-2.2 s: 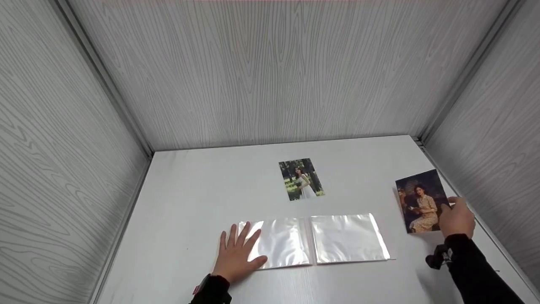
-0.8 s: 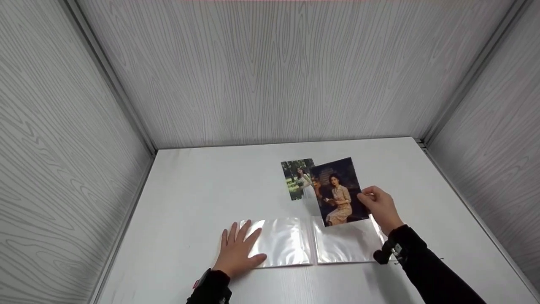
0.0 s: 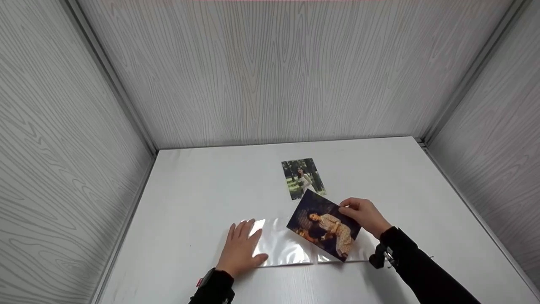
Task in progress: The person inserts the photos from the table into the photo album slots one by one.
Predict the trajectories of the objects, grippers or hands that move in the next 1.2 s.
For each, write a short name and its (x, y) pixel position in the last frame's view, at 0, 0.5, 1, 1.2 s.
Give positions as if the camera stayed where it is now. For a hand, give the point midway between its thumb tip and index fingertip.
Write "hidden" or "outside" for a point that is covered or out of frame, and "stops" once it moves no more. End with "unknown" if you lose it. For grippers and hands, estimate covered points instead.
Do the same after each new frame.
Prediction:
dark portrait photo of seated woman in beige dress: (325, 225) (316, 239) (313, 242) hidden
left hand: (260, 238) (277, 234) (280, 239) unknown
right hand: (335, 205) (321, 212) (316, 215) unknown

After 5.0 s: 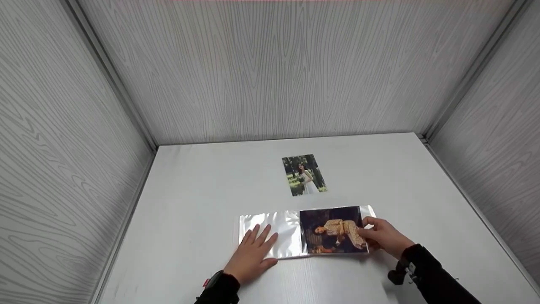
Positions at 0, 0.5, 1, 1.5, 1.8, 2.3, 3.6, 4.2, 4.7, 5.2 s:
dark portrait photo of seated woman in beige dress: (332, 231) (332, 229) (334, 228) (333, 228) (337, 229) (326, 230) (307, 231) (298, 232) (291, 233) (286, 234)
right hand: (354, 227) (354, 225) (357, 223) (357, 225) (359, 226) (351, 226) (330, 227) (321, 228) (314, 230) (309, 232)

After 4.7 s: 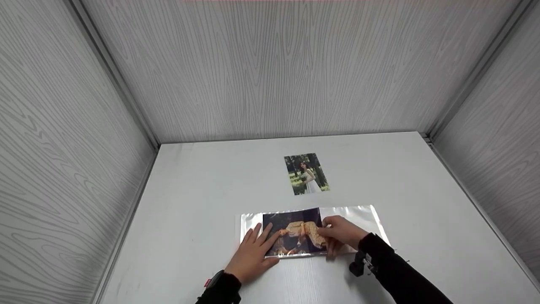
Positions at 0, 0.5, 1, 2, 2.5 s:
dark portrait photo of seated woman in beige dress: (294, 232) (288, 233) (281, 234) stops
right hand: (317, 230) (311, 231) (305, 235) (306, 224) unknown

